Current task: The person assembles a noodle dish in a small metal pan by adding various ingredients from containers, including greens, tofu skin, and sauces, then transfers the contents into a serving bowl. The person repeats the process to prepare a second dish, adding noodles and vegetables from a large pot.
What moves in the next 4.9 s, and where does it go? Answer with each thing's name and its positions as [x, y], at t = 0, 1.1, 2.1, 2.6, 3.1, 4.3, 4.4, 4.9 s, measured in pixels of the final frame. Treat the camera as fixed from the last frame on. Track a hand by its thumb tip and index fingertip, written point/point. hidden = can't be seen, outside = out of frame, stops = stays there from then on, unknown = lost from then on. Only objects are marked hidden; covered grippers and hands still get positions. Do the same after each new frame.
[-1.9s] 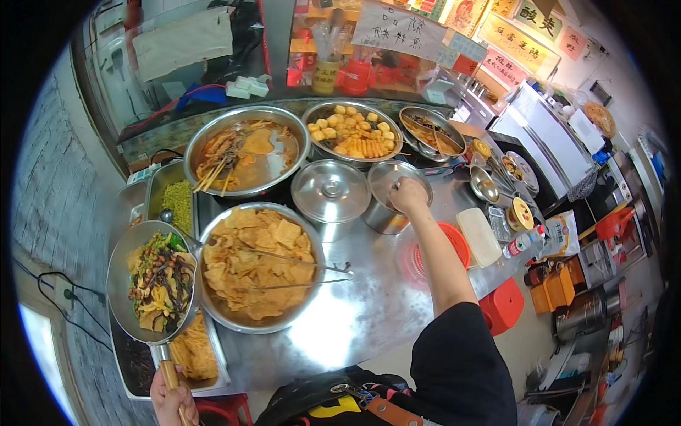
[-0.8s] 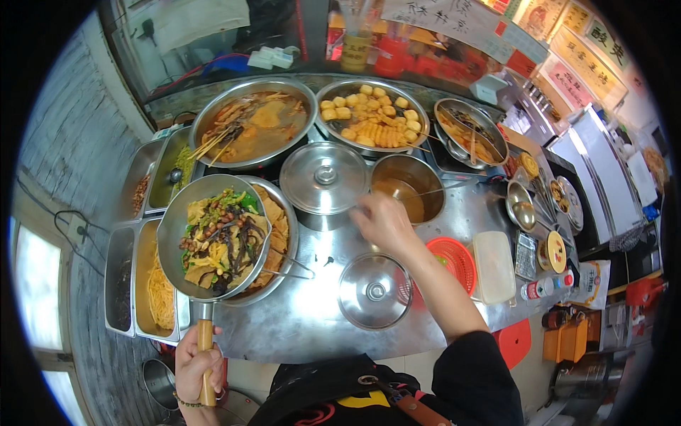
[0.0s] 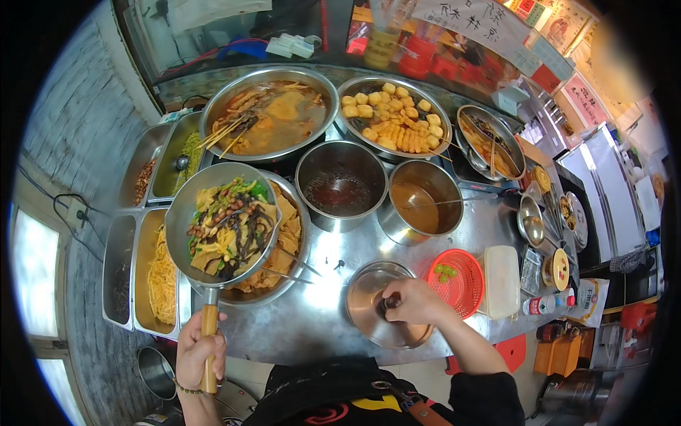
small metal pan with wooden handle: [221, 226] [351, 234] [394, 218] [360, 224] [353, 219] [317, 215] [295, 223] [276, 228]
long metal sauce ladle: [447, 201] [446, 205] [472, 219] [451, 217] [476, 209] [421, 233] [422, 208] [374, 220]
left hand: [218, 338]/[223, 317] [307, 342]/[315, 322] [349, 314]/[355, 297] [319, 328]/[324, 307] [311, 321]/[318, 303] [292, 325]/[297, 304] [276, 333]/[282, 313] [265, 334]/[270, 316]
right hand: [390, 313]/[388, 297] [462, 198]/[457, 204] [502, 246]/[499, 239] [460, 220]/[459, 218] [505, 194]/[498, 201] [462, 278]/[461, 268] [465, 249]/[461, 239] [377, 225]/[377, 222]

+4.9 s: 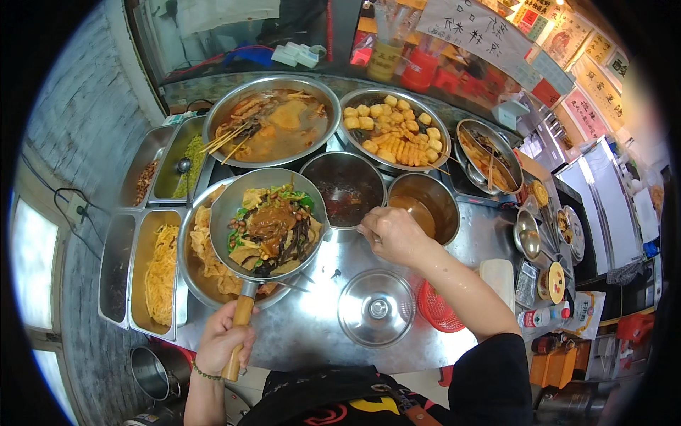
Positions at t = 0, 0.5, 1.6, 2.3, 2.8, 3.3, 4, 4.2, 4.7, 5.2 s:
small metal pan with wooden handle: [267, 226] [274, 218] [258, 214] [293, 214] [258, 234] [136, 337] hidden hidden hidden hidden
long metal sauce ladle: [364, 225] [366, 211] [398, 198] [361, 235] [374, 211] [334, 248] stops
left hand: [251, 330]/[256, 312] [251, 324]/[257, 306] [240, 319]/[245, 300] [267, 316]/[275, 299] [249, 350]/[256, 327] outside/[193, 410] unknown
right hand: [367, 230]/[367, 227] [365, 215]/[367, 219] [426, 180]/[417, 188] [381, 292]/[379, 277] [403, 213]/[395, 213] [408, 204]/[406, 183] outside unknown

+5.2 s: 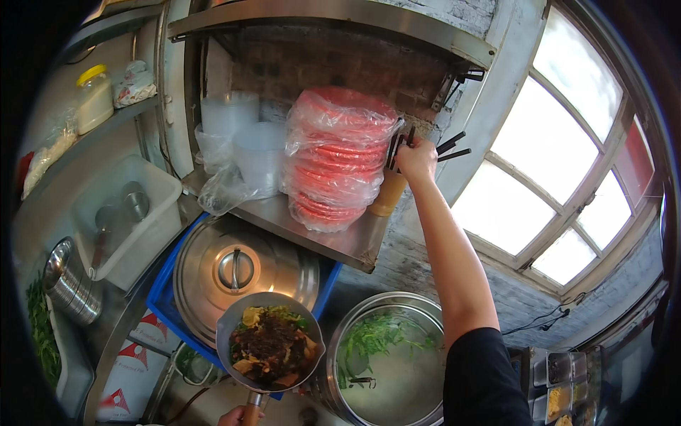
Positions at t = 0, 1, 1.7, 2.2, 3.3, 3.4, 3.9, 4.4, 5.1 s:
small metal pan with wooden handle: [269, 343] [270, 337] [274, 336] [312, 337] outside outside outside stops
pair of dark wooden chopsticks: [404, 147] [402, 142] [408, 132] [487, 236] outside outside stops
left hand: outside/[261, 414] [260, 424]/[261, 410] [262, 423]/[263, 409] outside/[288, 411] outside outside outside stops
right hand: [404, 145]/[404, 144] [401, 145]/[396, 132] [414, 110]/[416, 113] [533, 223]/[530, 200] outside outside stops

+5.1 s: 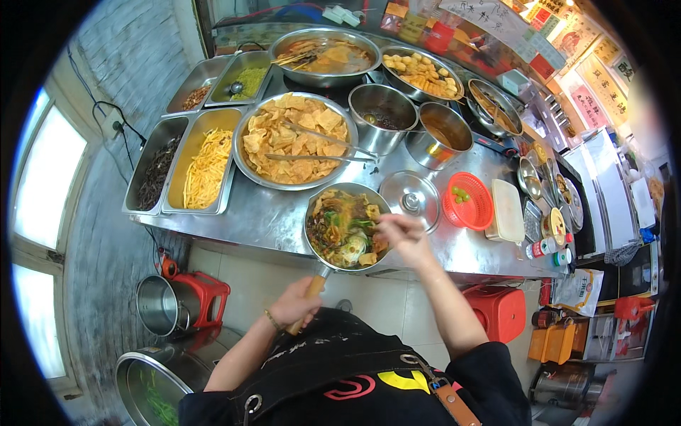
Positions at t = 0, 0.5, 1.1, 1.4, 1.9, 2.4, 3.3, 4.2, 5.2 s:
pair of dark wooden chopsticks: [385, 223] [402, 220] [395, 226] [394, 234] [368, 242] [397, 223] [380, 238] [377, 230] [360, 256]
right hand: [383, 223]/[379, 220] [405, 216]/[399, 214] [396, 224]/[390, 219] [381, 237]/[379, 235] [369, 243]/[363, 235] [394, 222]/[386, 217] [372, 235]/[368, 230] [381, 231]/[377, 227] [360, 263]/[350, 257]

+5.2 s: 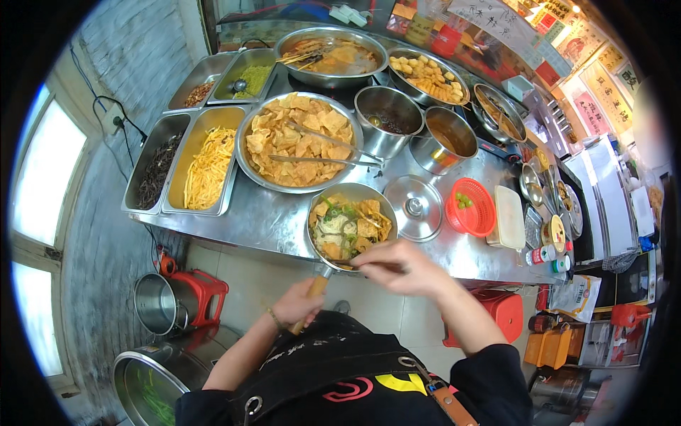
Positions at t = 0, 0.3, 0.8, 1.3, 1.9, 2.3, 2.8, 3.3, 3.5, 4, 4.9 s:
pair of dark wooden chopsticks: [367, 263] [391, 227] [389, 216] [385, 214] [410, 225] [397, 214] [403, 223] [396, 229] [410, 219] [370, 238] [391, 230]
right hand: [366, 270]/[357, 264] [389, 230]/[383, 224] [382, 214]/[377, 210] [376, 212]/[371, 209] [418, 216]/[413, 216] [400, 209]/[390, 201] [418, 204]/[409, 214] [420, 213]/[405, 222] [438, 205]/[421, 212] [361, 242]/[358, 235] [381, 226]/[378, 227]

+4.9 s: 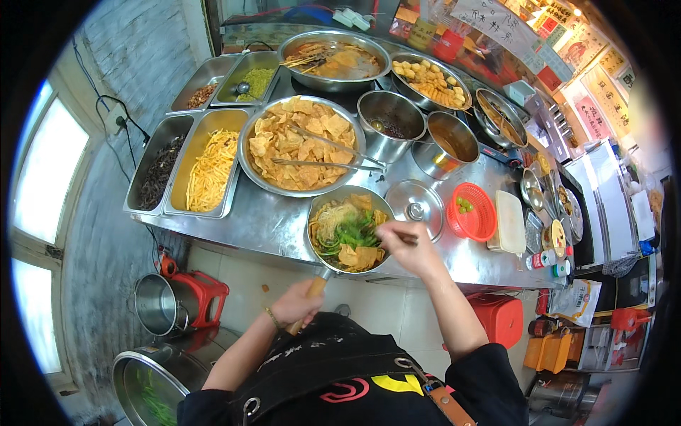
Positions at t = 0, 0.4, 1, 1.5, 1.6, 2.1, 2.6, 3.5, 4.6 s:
pair of dark wooden chopsticks: [392, 234] [387, 228] [405, 222] [394, 219] [377, 241] [372, 246] [396, 230] [371, 235] [391, 230]
right hand: [381, 231]/[378, 231] [377, 228]/[375, 228] [403, 217]/[398, 219] [390, 219]/[387, 217] [373, 242]/[374, 243] [367, 246]/[365, 244] [384, 229]/[384, 227] [372, 232]/[371, 234] [392, 221]/[391, 228]

